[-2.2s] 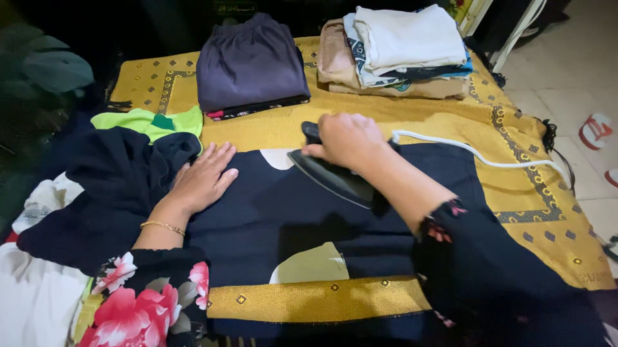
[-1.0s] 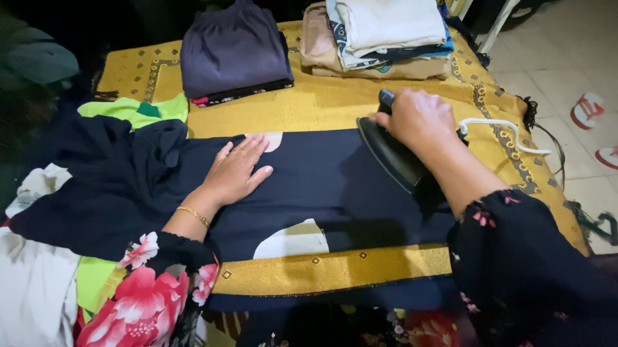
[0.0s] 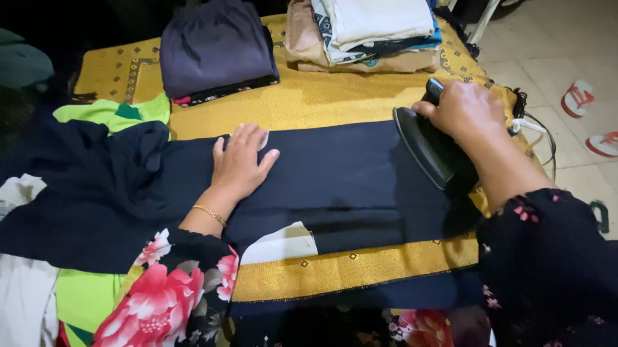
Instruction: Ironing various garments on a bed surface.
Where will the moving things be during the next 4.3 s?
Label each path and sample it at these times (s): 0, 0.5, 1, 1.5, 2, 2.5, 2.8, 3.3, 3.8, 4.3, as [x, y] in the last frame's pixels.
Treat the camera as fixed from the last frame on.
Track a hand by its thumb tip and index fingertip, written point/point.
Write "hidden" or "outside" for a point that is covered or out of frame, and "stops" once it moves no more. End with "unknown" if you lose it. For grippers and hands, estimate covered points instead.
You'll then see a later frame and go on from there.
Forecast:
black electric iron: [440, 144] [448, 147] [449, 152] [431, 156] [420, 158] [405, 153] [395, 154] [391, 156] [392, 148] [440, 156]
right hand: [414, 108]/[447, 96] [423, 111]/[461, 109] [421, 121]/[457, 118] [400, 138]/[432, 125] [390, 140]/[419, 120] [373, 135]/[401, 114] [363, 140]/[390, 117] [358, 143]/[384, 120] [363, 128]/[391, 109] [410, 133]/[442, 122]

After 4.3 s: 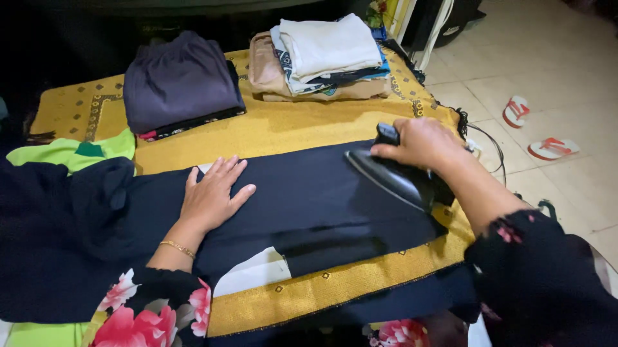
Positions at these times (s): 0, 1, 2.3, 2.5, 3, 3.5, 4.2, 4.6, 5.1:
black electric iron: [402, 173] [350, 189] [299, 207] [291, 201] [276, 204] [262, 208] [261, 209] [259, 208] [255, 218]
left hand: [253, 189]/[243, 162] [201, 198]/[193, 171] [183, 203]/[175, 176] [179, 198]/[174, 175] [159, 185]/[163, 172] [155, 193]/[153, 187] [123, 233]/[121, 229] [130, 238]/[120, 236] [139, 202]/[119, 196]
right hand: [372, 155]/[400, 143] [318, 185]/[343, 158] [267, 210]/[287, 177] [256, 193]/[284, 164] [240, 201]/[264, 167] [223, 204]/[249, 171] [231, 219]/[249, 183] [225, 216]/[244, 178] [225, 230]/[241, 187]

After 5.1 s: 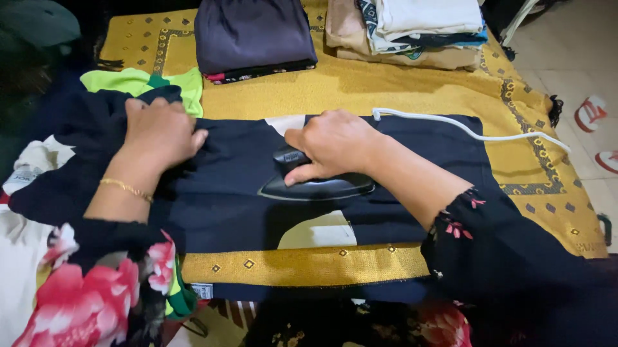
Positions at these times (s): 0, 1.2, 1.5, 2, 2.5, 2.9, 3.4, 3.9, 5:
black electric iron: [320, 179] [297, 179] [283, 176] [264, 178] [264, 161] [265, 149] [287, 139] [344, 141] [401, 148]
left hand: [200, 143]/[182, 134] [179, 146]/[181, 133] [175, 148]/[183, 134] [172, 147]/[183, 134] [172, 149]/[178, 119] [172, 147]/[175, 131] [169, 145]/[171, 131] [258, 148]/[244, 117] [284, 152]/[266, 121]
right hand: [289, 186]/[309, 145] [264, 182]/[286, 143] [246, 179]/[267, 141] [225, 182]/[247, 144] [221, 147]/[249, 120] [226, 130]/[254, 103] [250, 117]/[278, 96] [304, 112]/[338, 96] [369, 116]/[402, 104]

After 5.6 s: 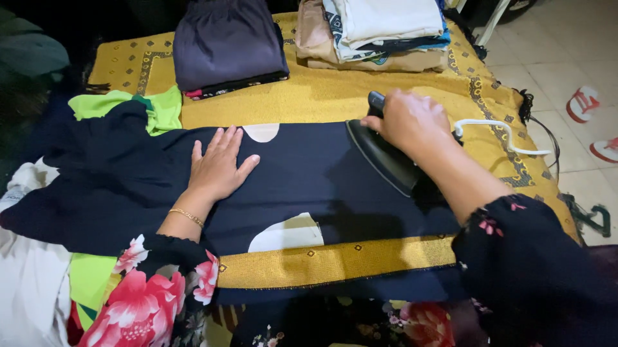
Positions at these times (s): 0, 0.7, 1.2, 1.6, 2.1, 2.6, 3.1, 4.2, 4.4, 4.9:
black electric iron: [395, 154] [432, 150] [442, 151] [436, 160] [403, 165] [372, 175] [357, 180] [316, 187] [298, 193] [276, 193]
left hand: [257, 159]/[238, 130] [256, 160]/[237, 130] [256, 160]/[238, 131] [255, 162]/[236, 131] [255, 161]/[236, 131] [253, 162]/[236, 131] [237, 161]/[231, 134] [171, 204]/[169, 194] [166, 204]/[166, 196] [158, 206]/[158, 199]
right hand: [362, 124]/[394, 112] [401, 115]/[438, 109] [413, 125]/[449, 113] [406, 147]/[438, 127] [371, 155]/[404, 130] [341, 166]/[371, 139] [326, 176]/[355, 145] [286, 189]/[311, 155] [269, 198]/[292, 162] [243, 196]/[268, 160]

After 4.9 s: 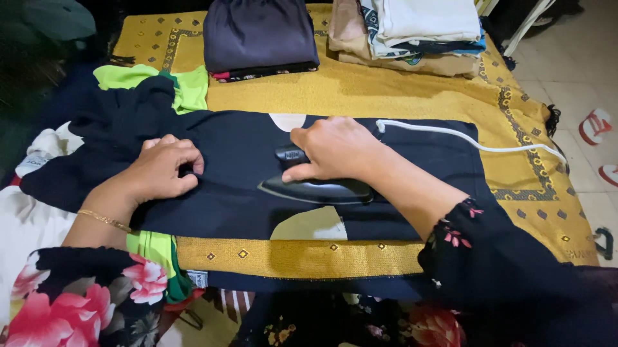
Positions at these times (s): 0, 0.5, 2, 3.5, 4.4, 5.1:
black electric iron: [319, 182] [299, 180] [290, 182] [459, 170] [551, 133] [580, 73]
left hand: [191, 183]/[192, 176] [189, 168]/[172, 165] [178, 174]/[173, 168] [303, 153]/[286, 135] [314, 166]/[309, 132] [314, 167]/[310, 130]
right hand: [286, 181]/[312, 148] [263, 178]/[291, 144] [247, 176]/[277, 145] [416, 149]/[449, 129] [525, 97]/[564, 103] [586, 80]/[611, 83]

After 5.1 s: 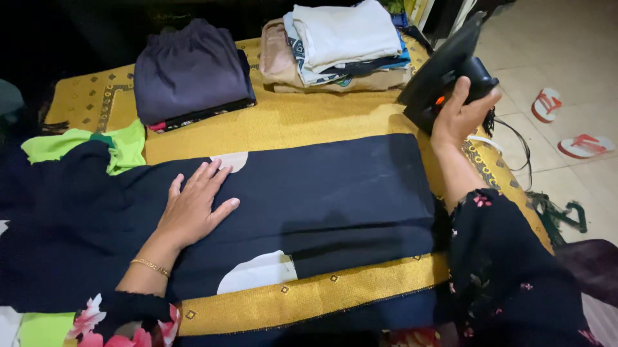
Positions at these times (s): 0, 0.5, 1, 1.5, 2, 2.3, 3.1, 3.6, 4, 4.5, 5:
black electric iron: [446, 79] [445, 89] [441, 97] stops
navy garment with pale patches: [210, 224] [210, 224] [210, 224] [214, 216] [224, 215] [276, 209] [239, 215] [233, 215] [231, 220] [235, 221] [228, 214]
left hand: [236, 204]/[227, 168] [236, 202]/[227, 168] [235, 201]/[224, 166] [205, 187]/[199, 164] [217, 197]/[207, 169] [249, 207]/[248, 175] [201, 170]/[228, 174] [270, 165]/[251, 138] [252, 152]/[248, 147] [269, 172]/[264, 136] [274, 171]/[271, 142]
right hand: [465, 80]/[487, 80] [453, 101]/[486, 97] [396, 191]/[435, 195] [389, 166]/[402, 176] [411, 169]/[418, 163] [467, 167]/[465, 169] [322, 175]/[311, 163] [353, 150]/[348, 145] [349, 147]/[349, 143] [352, 150]/[372, 141] [345, 160]/[358, 149]

